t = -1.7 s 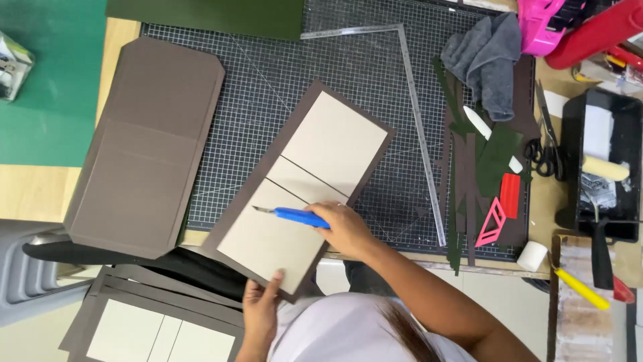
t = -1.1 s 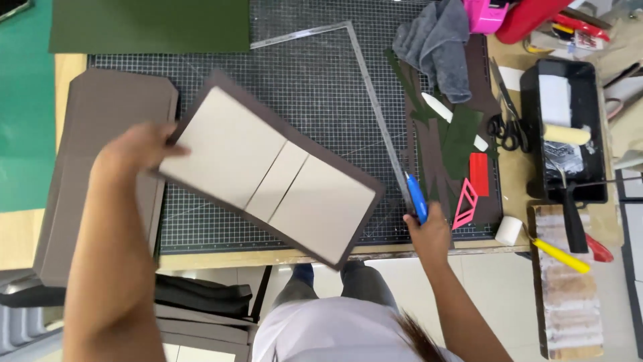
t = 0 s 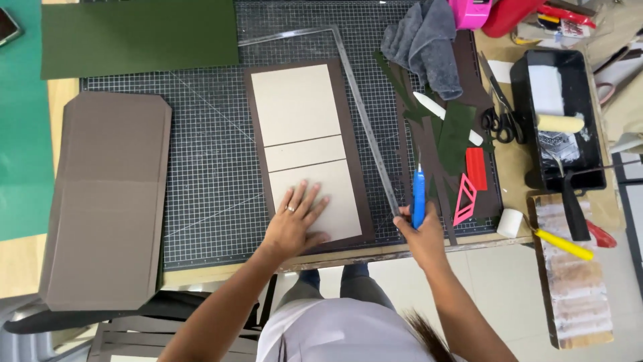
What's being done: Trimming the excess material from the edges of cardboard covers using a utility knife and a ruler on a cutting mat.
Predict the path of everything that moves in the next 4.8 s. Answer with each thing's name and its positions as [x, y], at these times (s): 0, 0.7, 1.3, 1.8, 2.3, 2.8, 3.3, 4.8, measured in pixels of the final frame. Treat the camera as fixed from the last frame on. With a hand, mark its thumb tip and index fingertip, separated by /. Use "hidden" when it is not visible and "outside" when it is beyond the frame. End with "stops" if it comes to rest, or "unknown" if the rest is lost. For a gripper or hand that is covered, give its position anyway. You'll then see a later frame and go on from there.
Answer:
blue utility knife: [419, 194] [389, 215] [385, 215] [385, 218] [385, 215] [387, 216] [379, 130] [363, 154]
L-shaped metal ruler: [363, 113] [352, 129] [354, 126] [352, 123] [349, 120] [348, 120] [349, 127] [350, 129]
left hand: [331, 239]/[329, 198] [339, 196]/[342, 159] [371, 155]/[364, 123] [365, 156]/[356, 121] [362, 156]/[349, 114] [360, 157]/[348, 114] [355, 158]/[344, 115] [353, 159]/[345, 117]
right hand: [397, 216]/[408, 209] [376, 237]/[389, 228] [374, 237]/[384, 229] [371, 237]/[381, 228] [371, 237]/[382, 227] [370, 237]/[381, 228] [373, 148]/[387, 137] [365, 178]/[366, 149]

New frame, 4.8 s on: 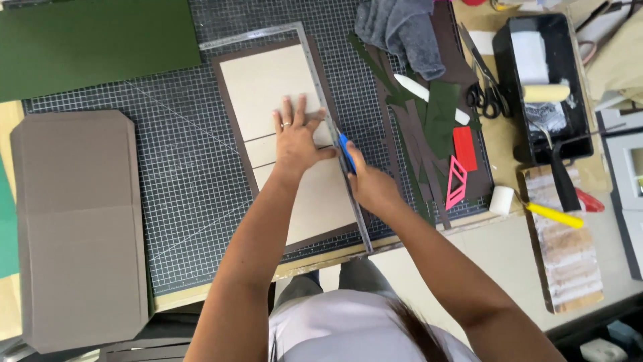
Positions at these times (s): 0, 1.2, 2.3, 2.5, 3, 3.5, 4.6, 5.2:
blue utility knife: [347, 151] [451, 209] [401, 184] [476, 163] [431, 150] [365, 137] [365, 182] [369, 210]
brown cover with cream cardboard panels: [286, 144] [286, 144] [258, 184] [258, 180] [249, 190] [248, 201] stops
L-shaped metal ruler: [331, 125] [382, 130] [387, 122] stops
pink corner-cutting template: [456, 183] [456, 183] [456, 183] [456, 180] [399, 170] [347, 161] [340, 156] [340, 157]
left hand: [337, 156]/[324, 111] [387, 153]/[375, 104] [246, 213]/[232, 193] [301, 186]/[298, 168] [339, 149]/[346, 132] [346, 173]/[341, 142] [342, 167]/[342, 145] [344, 167]/[341, 146]
right hand: [352, 176]/[350, 145] [438, 233]/[460, 202] [393, 197]/[407, 190] [452, 181]/[478, 181] [402, 170]/[428, 160] [355, 157]/[369, 146] [362, 201]/[368, 171] [370, 239]/[370, 206]

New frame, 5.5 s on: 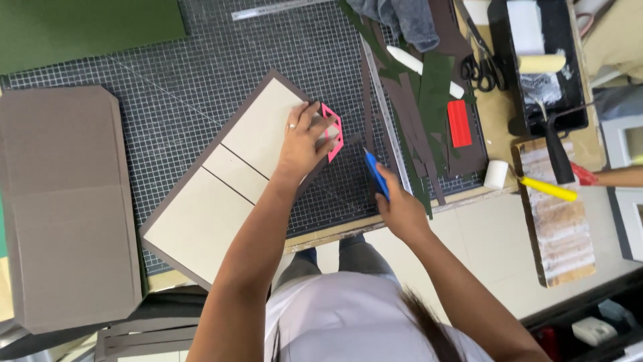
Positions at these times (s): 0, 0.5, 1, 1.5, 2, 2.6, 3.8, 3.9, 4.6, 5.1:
blue utility knife: [376, 173] [340, 115] [360, 114] [341, 127] [330, 126] [370, 158] [371, 186] [378, 186] [300, 164] [351, 183]
brown cover with cream cardboard panels: [239, 175] [246, 181] [246, 180] [233, 146] [225, 143] [225, 143] [225, 143] [225, 143] [228, 143] [242, 147]
pink corner-cutting template: [333, 132] [331, 132] [354, 142] [338, 152] [330, 153] [329, 150] [328, 151] [328, 152] [311, 160] [349, 211]
left hand: [334, 142]/[334, 118] [207, 294]/[176, 300] [177, 270]/[162, 255] [154, 133]/[107, 108] [340, 159]/[330, 135] [333, 157]/[333, 136] [332, 157]/[331, 137] [332, 158]/[330, 137] [201, 167]/[168, 169] [199, 95]/[170, 69]
right hand: [381, 198]/[380, 167] [341, 131]/[350, 125] [364, 136]/[372, 127] [345, 146]/[352, 136] [337, 146]/[342, 133] [367, 177]/[379, 158] [375, 209]/[372, 176] [381, 209]/[379, 177] [326, 180]/[319, 164] [347, 204]/[359, 191]

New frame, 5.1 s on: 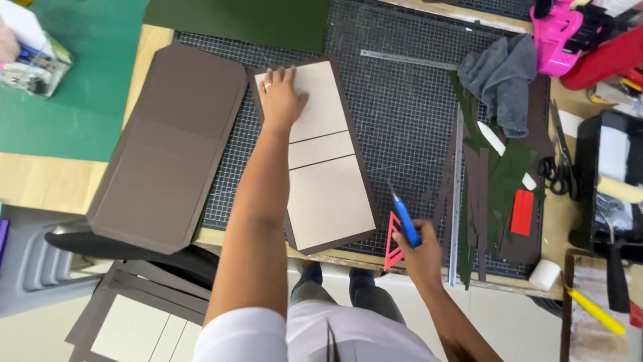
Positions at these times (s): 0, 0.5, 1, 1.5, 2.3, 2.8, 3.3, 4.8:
blue utility knife: [404, 218] [453, 205] [423, 168] [424, 175] [431, 210] [443, 227] [441, 199] [420, 178]
brown cover with cream cardboard panels: [314, 152] [323, 179] [325, 217] stops
pink corner-cutting template: [394, 242] [424, 223] [412, 190] [410, 186] [410, 187] [409, 187] [410, 188] [401, 200]
left hand: [305, 96]/[293, 68] [378, 123]/[372, 94] [402, 196]/[407, 165] [413, 199]/[414, 176] [411, 195]/[414, 176] [412, 195]/[414, 175] [325, 257]/[314, 231] [390, 205]/[395, 183]
right hand: [394, 236]/[408, 229] [421, 214]/[445, 213] [416, 184]/[430, 177] [417, 192]/[428, 185] [428, 229]/[435, 201] [442, 249]/[446, 219] [437, 213]/[448, 212] [412, 199]/[424, 190]

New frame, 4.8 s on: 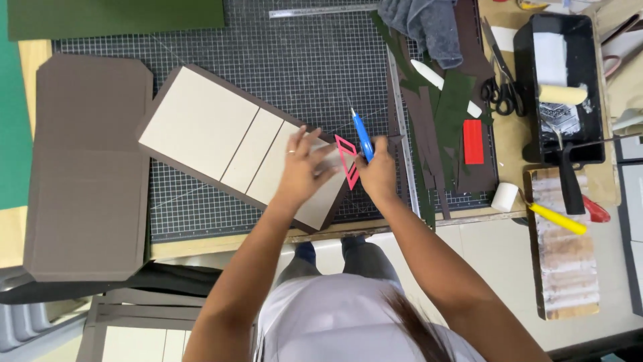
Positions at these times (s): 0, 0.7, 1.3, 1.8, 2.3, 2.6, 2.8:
blue utility knife: [362, 134] [377, 182] [365, 185] [398, 193] [380, 171] [301, 164] [290, 201]
brown cover with cream cardboard panels: [250, 150] [250, 150] [250, 150] [250, 150] [244, 152] [239, 158] [224, 172]
pink corner-cutting template: [348, 161] [343, 163] [342, 163] [343, 163] [381, 156] [456, 129] [456, 129]
left hand: [338, 169]/[336, 145] [348, 170]/[347, 151] [347, 169]/[347, 150] [347, 169]/[347, 151] [305, 162]/[288, 136] [248, 253]/[234, 247] [253, 265]/[247, 259]
right hand: [359, 157]/[369, 144] [376, 198]/[381, 165] [373, 210]/[367, 181] [399, 219]/[399, 185] [376, 185]/[386, 173] [315, 181]/[314, 162] [298, 215]/[299, 196]

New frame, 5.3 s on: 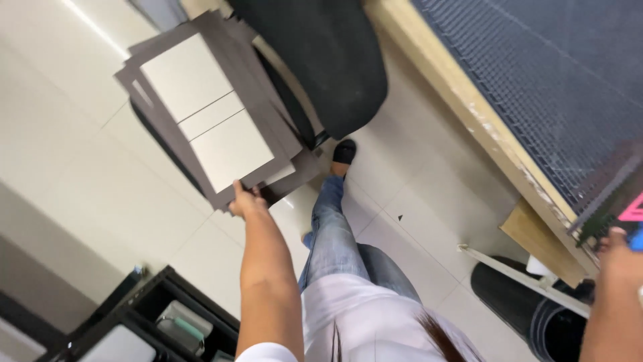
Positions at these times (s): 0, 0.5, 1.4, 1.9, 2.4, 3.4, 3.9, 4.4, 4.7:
blue utility knife: [636, 239] [632, 220] [628, 236] [608, 215] [591, 223] [561, 180] [558, 185] outside outside
brown cover with cream cardboard panels: [209, 115] [209, 111] hidden hidden [488, 20] outside stops
L-shaped metal ruler: outside outside outside outside [631, 137] [600, 93] [595, 90] [578, 98] [581, 100]
left hand: [233, 179]/[234, 192] [222, 186]/[224, 189] unknown
right hand: [621, 211]/[638, 217] [594, 216]/[616, 233] [594, 235]/[613, 249] [584, 218]/[598, 231] [568, 218]/[592, 231] [538, 177]/[544, 184] [530, 178]/[541, 189] [628, 143]/[629, 157] outside

